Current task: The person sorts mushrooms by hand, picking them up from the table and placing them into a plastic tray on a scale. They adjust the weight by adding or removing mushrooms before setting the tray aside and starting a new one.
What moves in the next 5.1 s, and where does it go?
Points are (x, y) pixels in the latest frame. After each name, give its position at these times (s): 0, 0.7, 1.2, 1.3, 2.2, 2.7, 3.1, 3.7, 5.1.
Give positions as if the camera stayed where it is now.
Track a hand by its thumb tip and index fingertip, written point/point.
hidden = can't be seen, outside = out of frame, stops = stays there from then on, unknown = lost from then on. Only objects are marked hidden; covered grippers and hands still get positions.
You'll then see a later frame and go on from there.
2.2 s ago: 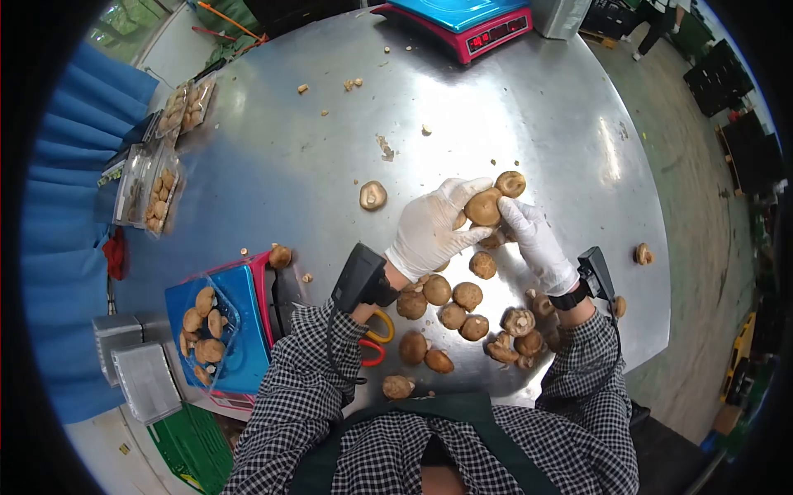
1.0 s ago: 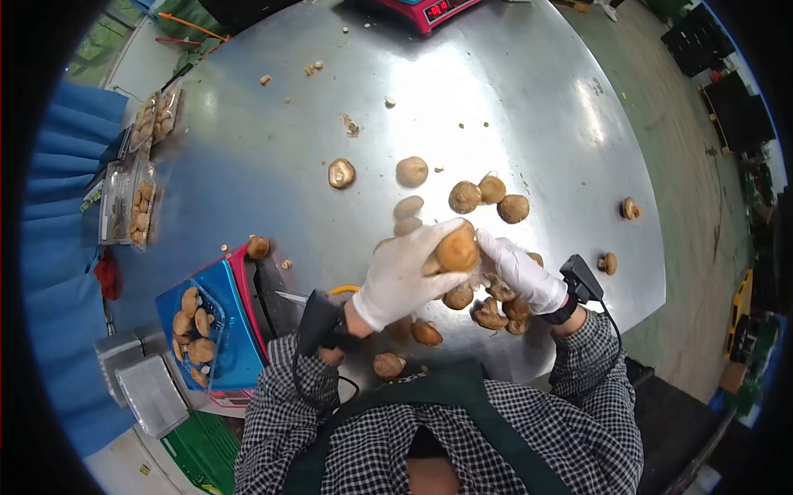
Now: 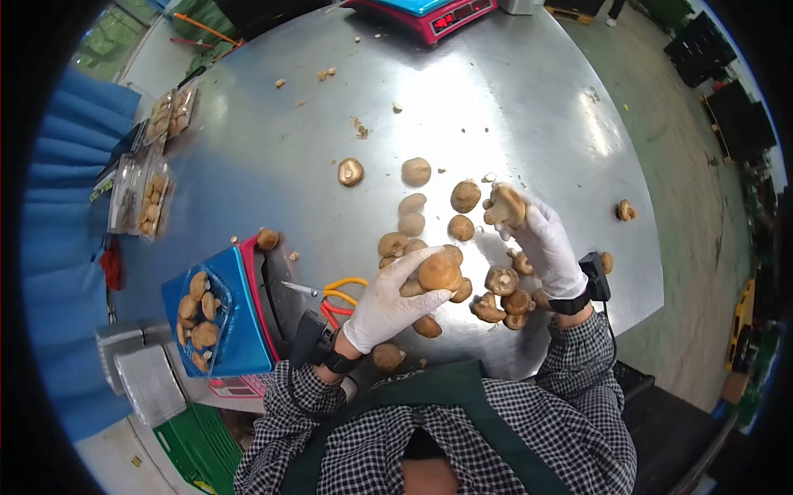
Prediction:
orange-brown mushroom: (439, 272) (203, 359) (175, 345) (180, 346) (169, 361) (273, 393) (331, 399) (262, 393) (182, 333)
brown mushroom with pale stem: (507, 205) (254, 328) (183, 356) (180, 353) (174, 355) (276, 404) (338, 429) (284, 415) (250, 401)
left hand: (448, 298)/(439, 248) (221, 368)/(186, 345) (186, 348)/(167, 339) (189, 348)/(169, 341) (184, 365)/(152, 350) (288, 407)/(258, 378) (342, 422)/(327, 378) (279, 406)/(243, 374) (194, 344)/(171, 320)
right hand: (534, 202)/(498, 190) (275, 330)/(255, 296) (200, 360)/(183, 332) (196, 357)/(180, 328) (182, 358)/(177, 327) (270, 404)/(278, 365) (360, 407)/(337, 374) (297, 419)/(286, 361) (257, 394)/(258, 372)

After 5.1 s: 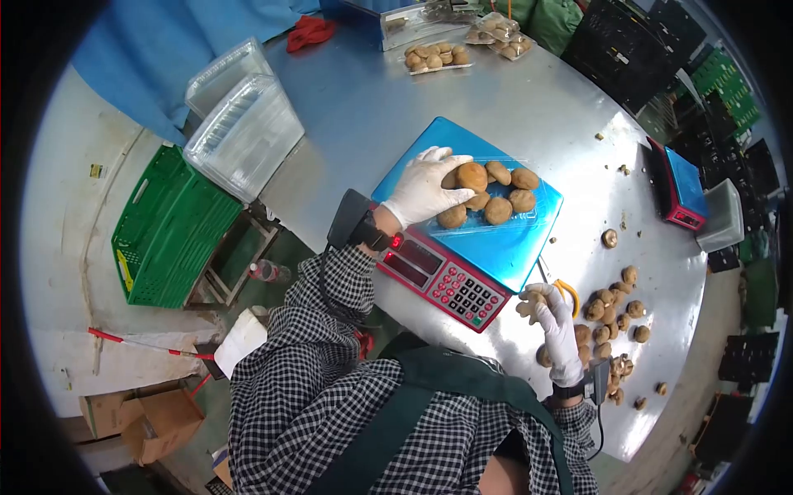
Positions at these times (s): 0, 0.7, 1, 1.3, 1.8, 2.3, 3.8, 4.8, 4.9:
long-stemmed brown mushroom: (560, 214) (560, 214) (560, 214) (560, 214) (560, 214) (560, 214) (560, 214) (620, 249) (617, 258)
left hand: (470, 198)/(470, 157) (425, 173)/(427, 145) (439, 188)/(443, 157) (447, 188)/(447, 159) (442, 187)/(435, 159) (438, 188)/(429, 158) (461, 181)/(463, 158) (600, 267)/(611, 224) (602, 275)/(612, 240)
right hand: (536, 304)/(529, 288) (562, 359)/(559, 347) (559, 431)/(564, 428) (556, 361)/(563, 352) (473, 191)/(479, 153) (462, 198)/(458, 160) (594, 244)/(596, 231) (623, 258)/(599, 245) (616, 265)/(590, 250)

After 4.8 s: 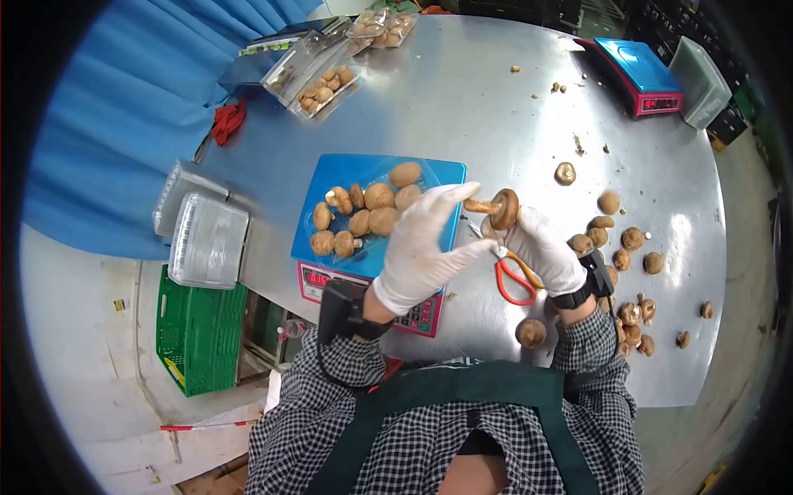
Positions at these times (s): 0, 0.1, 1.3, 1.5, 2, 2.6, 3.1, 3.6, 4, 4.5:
long-stemmed brown mushroom: (502, 208) (501, 221) hidden hidden hidden hidden (598, 311) (437, 251) (317, 208) (331, 204)
large tan mushroom: hidden hidden (600, 263) (631, 299) (643, 306) (636, 310) (623, 306) (581, 289) (432, 211) (382, 181)
left hand: (487, 241)/(474, 185) (495, 249)/(489, 201) (592, 275)/(604, 247) (621, 313)/(640, 281) (629, 325)/(643, 281) (630, 332)/(645, 284) (615, 328)/(617, 287) (573, 322)/(578, 272) (324, 224)/(308, 202) (334, 210)/(332, 191)
right hand: (523, 213)/(486, 211) (514, 227)/(486, 219) (630, 375)/(640, 359) (635, 324)/(642, 299) (659, 309)/(634, 295) (651, 316)/(622, 294) (609, 327)/(642, 286) (584, 299)/(579, 268) (432, 227)/(435, 188) (380, 193)/(383, 161)

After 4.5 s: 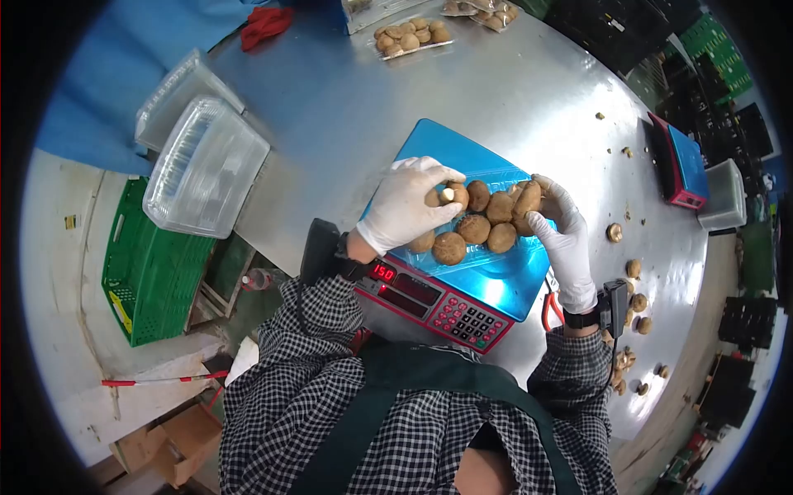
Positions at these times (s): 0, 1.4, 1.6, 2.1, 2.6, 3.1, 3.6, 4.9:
long-stemmed brown mushroom: (455, 197) (464, 217) (466, 219) (473, 228) stops
large tan mushroom: (528, 202) (512, 165) (480, 165) (463, 183) (465, 188) (465, 188) (477, 195) (487, 209)
left hand: (455, 206)/(457, 181) (480, 222)/(475, 190) (476, 224)/(479, 191) (460, 195)/(462, 161) (463, 201)/(461, 171) (464, 200)/(463, 171) (476, 204)/(472, 178) (486, 246)/(493, 192)
right hand: (525, 215)/(535, 180) (514, 178)/(516, 148) (485, 177)/(486, 143) (473, 202)/(468, 167) (514, 199)/(514, 183) (511, 197)/(514, 176) (514, 201)/(514, 189) (536, 235)/(551, 203)

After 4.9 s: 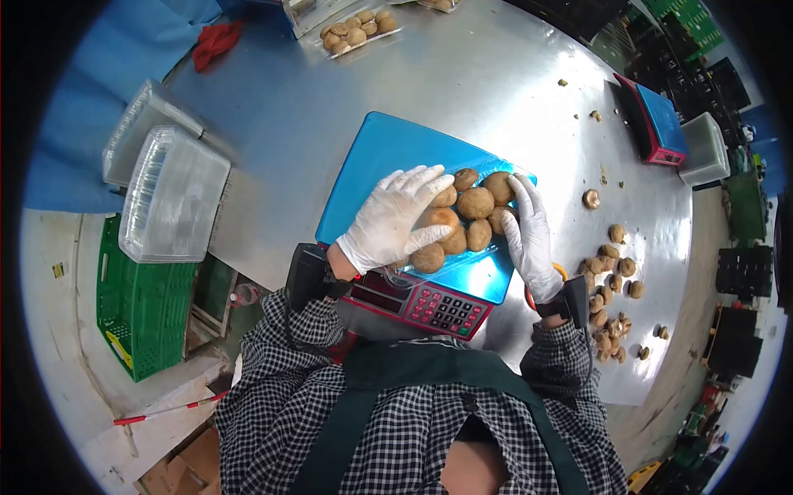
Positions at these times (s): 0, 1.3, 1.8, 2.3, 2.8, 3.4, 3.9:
clear plastic tray: (455, 219) (443, 211) (386, 63) (390, 62) (383, 37) stops
long-stemmed brown mushroom: (441, 222) (435, 205) (388, 65) (391, 65) hidden hidden hidden
left hand: (446, 233)/(447, 176) (372, 242)/(373, 244) (325, 86)/(326, 91) (351, 78)/(353, 83) (323, 61)/(328, 68) (544, 145)/(544, 146) (585, 301)/(603, 280)
right hand: (501, 213)/(513, 178) (527, 209)/(520, 200) (470, 70)/(466, 66) (443, 60)/(442, 60) (426, 59)/(426, 57) (638, 375)/(633, 368) (614, 355)/(628, 348)

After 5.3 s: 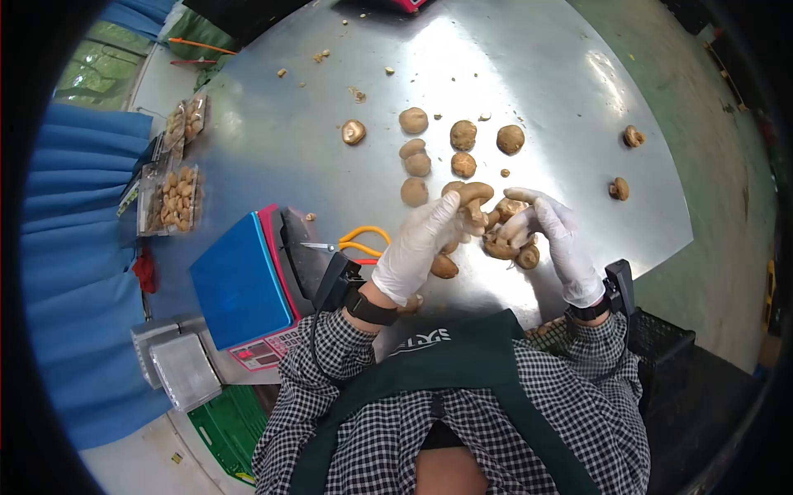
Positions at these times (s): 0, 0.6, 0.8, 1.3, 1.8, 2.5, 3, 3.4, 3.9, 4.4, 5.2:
thick-stemmed brown mushroom: (511, 220) (457, 247) (439, 257) (404, 260) hidden hidden (443, 258) (444, 252) (445, 262) (445, 280) (451, 278)
round dark brown mushroom: (511, 139) (511, 139) (511, 139) (507, 157) (511, 176) stops
small tan mushroom: hidden hidden (464, 220) (464, 220) (464, 220) (464, 215) (458, 247) (462, 256) (465, 268) (469, 279) hidden
broad brown mushroom: hidden hidden hidden (524, 236) (524, 236) (524, 236) (483, 222) (490, 229) (482, 236) (465, 235) (472, 242)
left hand: (462, 198)/(482, 196) (438, 211)/(478, 238) (436, 236)/(464, 254) (395, 238)/(424, 243) (417, 247)/(424, 246) (460, 231)/(451, 212) (449, 225)/(468, 251) (474, 262)/(470, 217) (478, 269)/(469, 220) (432, 224)/(474, 242) (454, 238)/(468, 262)
right hand: (537, 197)/(506, 197) (473, 254)/(465, 227) (493, 209)/(490, 186) (512, 168)/(514, 143) (494, 244)/(489, 218) (547, 237)/(546, 220) (489, 236)/(480, 223) (508, 238)/(480, 234) (485, 266)/(476, 220) (483, 266)/(474, 220) (475, 263)/(463, 226)

